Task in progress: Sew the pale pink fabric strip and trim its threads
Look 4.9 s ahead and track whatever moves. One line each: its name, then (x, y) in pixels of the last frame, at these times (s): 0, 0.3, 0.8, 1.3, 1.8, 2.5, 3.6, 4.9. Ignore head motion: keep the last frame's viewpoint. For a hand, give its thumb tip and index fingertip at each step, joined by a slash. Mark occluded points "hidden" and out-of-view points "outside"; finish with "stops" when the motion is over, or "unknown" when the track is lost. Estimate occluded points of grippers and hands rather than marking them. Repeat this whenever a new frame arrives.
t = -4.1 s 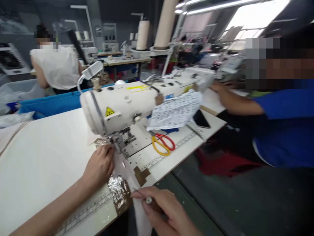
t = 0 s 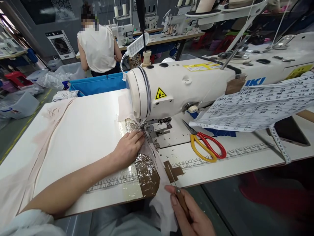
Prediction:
wooden-handled awl: (179, 193) (174, 180) (169, 172) (163, 163) (160, 158) (146, 164) (153, 145) (150, 143)
pale pink fabric piece: (158, 174) (159, 178) (156, 175) (152, 168) (149, 166) (138, 169) (144, 158) (142, 157)
left hand: (138, 143)/(146, 138) (139, 139)/(144, 135) (139, 138)/(145, 136) (139, 138)/(144, 135) (141, 142)/(144, 139) (142, 139)/(142, 135) (139, 130)/(142, 133) (134, 132)/(142, 133)
right hand: (172, 196)/(166, 185) (170, 182)/(163, 174) (169, 175)/(162, 166) (165, 166)/(158, 160) (160, 161)/(155, 156) (147, 167)/(139, 159) (156, 149)/(152, 142) (155, 148)/(152, 140)

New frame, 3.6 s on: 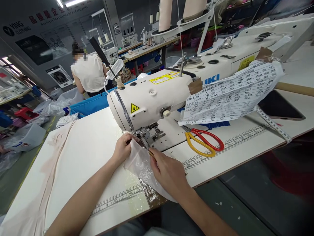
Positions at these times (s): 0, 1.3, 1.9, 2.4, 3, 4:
wooden-handled awl: (149, 152) (147, 150) (174, 187) (169, 181) (161, 171) (150, 163)
pale pink fabric piece: (144, 167) (142, 167) (154, 184) (155, 181) (153, 177) (145, 169)
left hand: (135, 140)/(138, 142) (131, 142)/(138, 142) (140, 152)/(142, 144) (141, 156)/(143, 144) (143, 159)/(144, 147) (142, 157)/(142, 145)
right hand: (153, 155)/(148, 149) (152, 154)/(148, 147) (179, 191)/(170, 184) (176, 185)/(168, 178) (168, 175)/(162, 173) (156, 166)/(151, 164)

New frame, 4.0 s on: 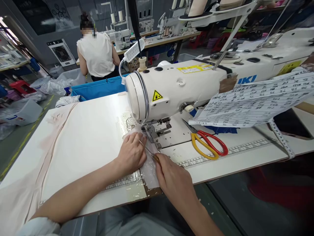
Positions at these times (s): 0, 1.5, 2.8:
wooden-handled awl: (154, 156) (179, 163) (160, 163)
pale pink fabric piece: (147, 161) (134, 133) (128, 121)
long pale pink elastic strip: hidden (165, 171) (150, 153)
left hand: (145, 149)/(147, 137) (150, 155)/(150, 143) (145, 147)/(144, 137)
right hand: (160, 160)/(155, 157) (175, 163)/(172, 161) (157, 162)/(152, 155)

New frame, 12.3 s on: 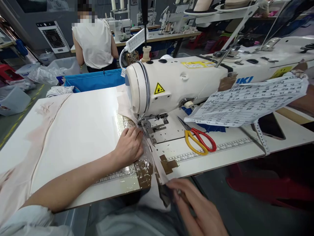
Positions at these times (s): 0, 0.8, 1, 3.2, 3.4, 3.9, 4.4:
wooden-handled awl: hidden (161, 159) (157, 162) outside outside outside outside
pale pink fabric piece: (150, 161) (147, 155) (146, 153) hidden hidden hidden (146, 157)
long pale pink elastic strip: hidden (157, 167) (158, 170) (132, 151) (132, 150) (132, 150) (144, 159)

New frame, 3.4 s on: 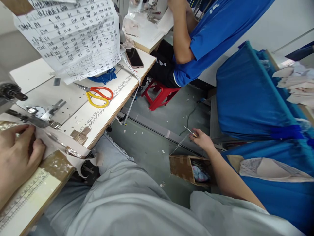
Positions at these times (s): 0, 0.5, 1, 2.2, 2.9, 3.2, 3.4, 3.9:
wooden-handled awl: (192, 132) (187, 134) (169, 129) (13, 208) (55, 128) (42, 129) stops
pale pink fabric piece: hidden hidden (59, 145) (36, 174) (55, 143) (55, 146) stops
long pale pink elastic strip: (74, 144) (73, 144) (83, 143) (2, 162) hidden hidden hidden hidden
right hand: (189, 134)/(190, 133) (184, 135)/(185, 134) (162, 130)/(161, 131) (6, 217)/outside (61, 131)/(55, 131) (52, 130)/(44, 127) stops

